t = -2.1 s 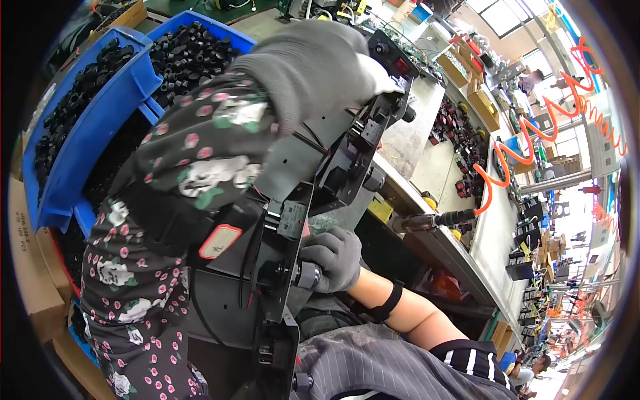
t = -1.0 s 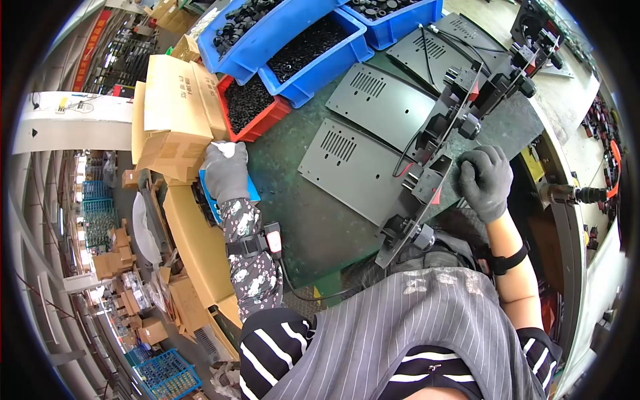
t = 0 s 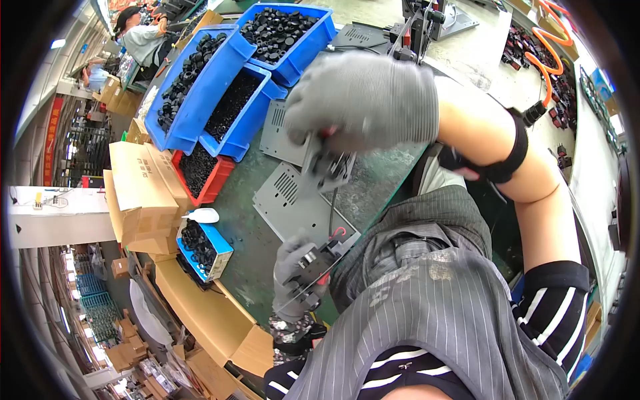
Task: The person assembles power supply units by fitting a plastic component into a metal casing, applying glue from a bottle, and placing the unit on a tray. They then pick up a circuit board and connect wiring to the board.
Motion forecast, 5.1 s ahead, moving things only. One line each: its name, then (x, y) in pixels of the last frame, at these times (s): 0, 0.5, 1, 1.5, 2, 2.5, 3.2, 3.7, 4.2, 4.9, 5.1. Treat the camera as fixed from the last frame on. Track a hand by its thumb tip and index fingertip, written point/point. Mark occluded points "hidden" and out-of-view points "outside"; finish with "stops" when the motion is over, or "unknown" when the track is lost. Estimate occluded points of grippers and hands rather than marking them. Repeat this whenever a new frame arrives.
grey metal casing with red switch: (305, 225) (288, 259) (224, 237) hidden outside outside outside stops
grey metal casing with red switch: (308, 145) (286, 198) (241, 142) hidden outside outside outside stops
grey metal casing with red switch: (378, 40) (378, 40) (378, 40) (378, 40) (378, 40) (378, 40) (378, 40) (378, 40) (378, 40) (378, 40) (391, 44)
worn beige tray: (465, 50) (465, 50) (465, 50) (465, 50) (465, 50) (465, 50) (465, 50) (425, 10) (396, 4) outside outside
left hand: (330, 275)/(306, 241) (319, 262)/(301, 236) (290, 260)/(237, 112) (315, 85)/(292, 56) (313, 129)/(304, 107) (313, 128)/(307, 109) (312, 131)/(308, 113) (313, 130)/(309, 111) (315, 129)/(310, 110) (318, 127)/(309, 106) (388, 112)/(363, 80)
right hand: (329, 145)/(315, 134) (329, 312)/(268, 242) (338, 276)/(287, 161) unknown

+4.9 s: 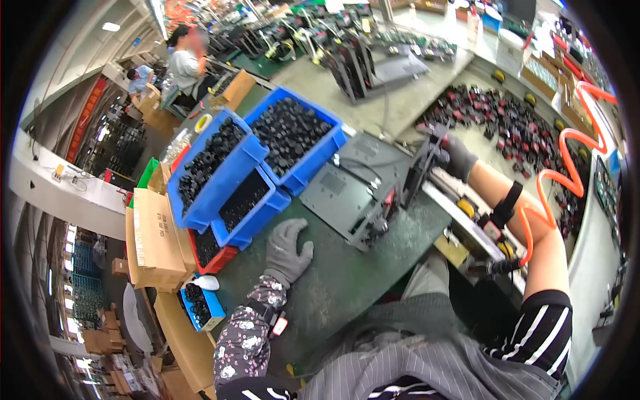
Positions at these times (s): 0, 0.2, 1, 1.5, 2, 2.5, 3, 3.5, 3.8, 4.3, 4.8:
grey metal casing with red switch: (350, 205) (350, 205) (337, 295) (329, 305) (323, 289) (326, 285) (320, 277) (316, 273) (334, 279) (440, 140) (435, 142)
grey metal casing with red switch: (388, 166) (394, 162) (334, 242) (340, 255) (332, 248) (332, 247) (327, 237) (324, 234) (347, 236) (456, 112) (452, 128)
large white tray: (598, 250) (598, 250) (598, 250) (598, 250) (591, 291) (589, 280) (583, 270) (553, 227) (525, 199) (504, 189) (496, 184)
left hand: (308, 244)/(304, 224) (362, 256)/(346, 223) (348, 320)/(328, 275) (348, 313)/(337, 284) (330, 307)/(315, 279) (355, 287)/(347, 266) (320, 285)/(310, 269) (279, 305)/(270, 294) (362, 320)/(350, 310) (418, 136)/(410, 132) (391, 89)/(392, 90)
right hand: (432, 133)/(423, 134) (443, 164)/(434, 157) (379, 271)/(359, 255) (561, 187)/(564, 177) (581, 298)/(591, 303) (574, 290)/(586, 298) (555, 272)/(576, 274) (517, 245)/(534, 227) (513, 267)/(526, 244) (519, 281)/(531, 258) (517, 279)/(530, 257)

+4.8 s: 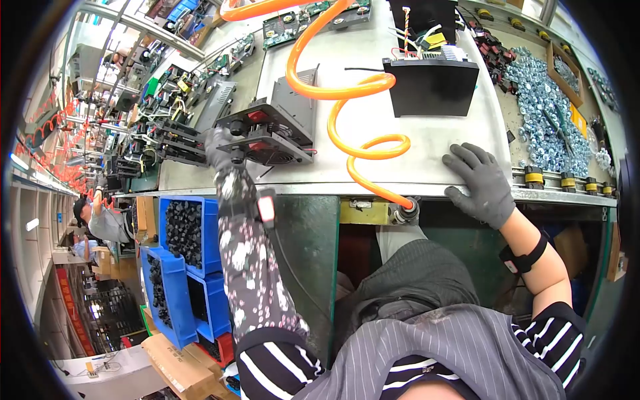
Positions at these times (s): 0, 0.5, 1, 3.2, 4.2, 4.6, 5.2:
circuit board assembly with black panel and wires: (430, 80) (430, 80) (435, 86) (447, 85) (449, 79) (442, 85) (437, 100)
left hand: (211, 139)/(214, 138) (301, 249)/(296, 235) (301, 251)/(297, 237) (487, 153)/(452, 134) (407, 97)/(415, 79) (425, 118)/(432, 112) (386, 83)/(390, 67)
right hand: (454, 190)/(452, 157) (481, 86)/(485, 56) (448, 98)/(440, 77) (428, 41)/(422, 46) (454, 62)/(440, 56) (447, 65)/(437, 68) (450, 46)/(447, 57)

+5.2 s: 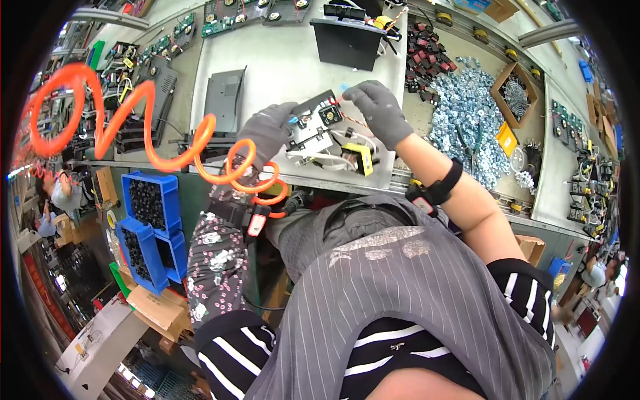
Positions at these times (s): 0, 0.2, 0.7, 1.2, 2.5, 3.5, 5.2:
left hand: (287, 119)/(294, 102) (288, 122)/(293, 107) (293, 117)/(295, 105) (295, 116)/(296, 106) (296, 118)/(298, 111) (297, 117)/(299, 111) (202, 145)/(209, 127)
right hand: (346, 97)/(346, 97) (342, 96)/(343, 85) (317, 107)/(318, 101) (334, 112)/(343, 108) (323, 112)/(327, 109) (316, 118)/(315, 109) (328, 110)/(338, 102)

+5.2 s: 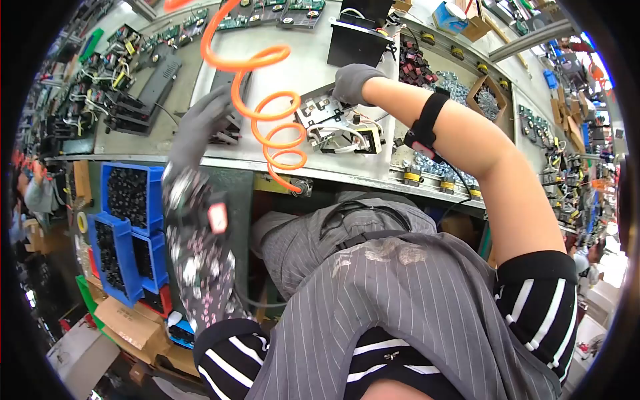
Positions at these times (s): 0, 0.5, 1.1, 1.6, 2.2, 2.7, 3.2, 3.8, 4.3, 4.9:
circuit board assembly with black panel and wires: (360, 42) (360, 42) (360, 42) (366, 41) (382, 56) (386, 62) (362, 49) (365, 70) (343, 56) (347, 72)
left hand: (223, 107)/(229, 96) (334, 218)/(332, 206) (348, 91)/(334, 92) (377, 10)/(361, 2) (399, 50)/(390, 36) (391, 52)/(388, 54) (362, 21)/(342, 16) (360, 50)/(359, 40) (326, 37)/(320, 35) (333, 42)/(335, 42)
right hand: (343, 96)/(349, 92) (367, 100)/(354, 75) (369, 131)/(361, 121) (395, 56)/(381, 69) (387, 66)/(364, 65) (408, 56)/(401, 53) (375, 43)/(378, 29) (394, 60)/(388, 47) (363, 62)/(368, 60) (353, 40)/(353, 36)

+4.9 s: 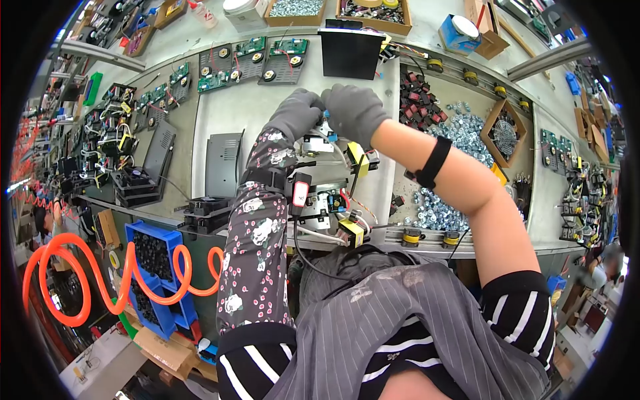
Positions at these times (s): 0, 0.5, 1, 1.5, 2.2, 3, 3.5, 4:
left hand: (314, 112)/(318, 106) (316, 110)/(321, 104) (315, 109)/(317, 105) (313, 109)/(314, 104) (326, 112)/(326, 103) stops
right hand: (333, 113)/(334, 104) (364, 111)/(359, 110) (343, 119)/(350, 123) (349, 128)/(358, 127) (346, 123)/(349, 113) (342, 113)/(355, 110) (343, 117)/(357, 118) (354, 126)/(354, 123)

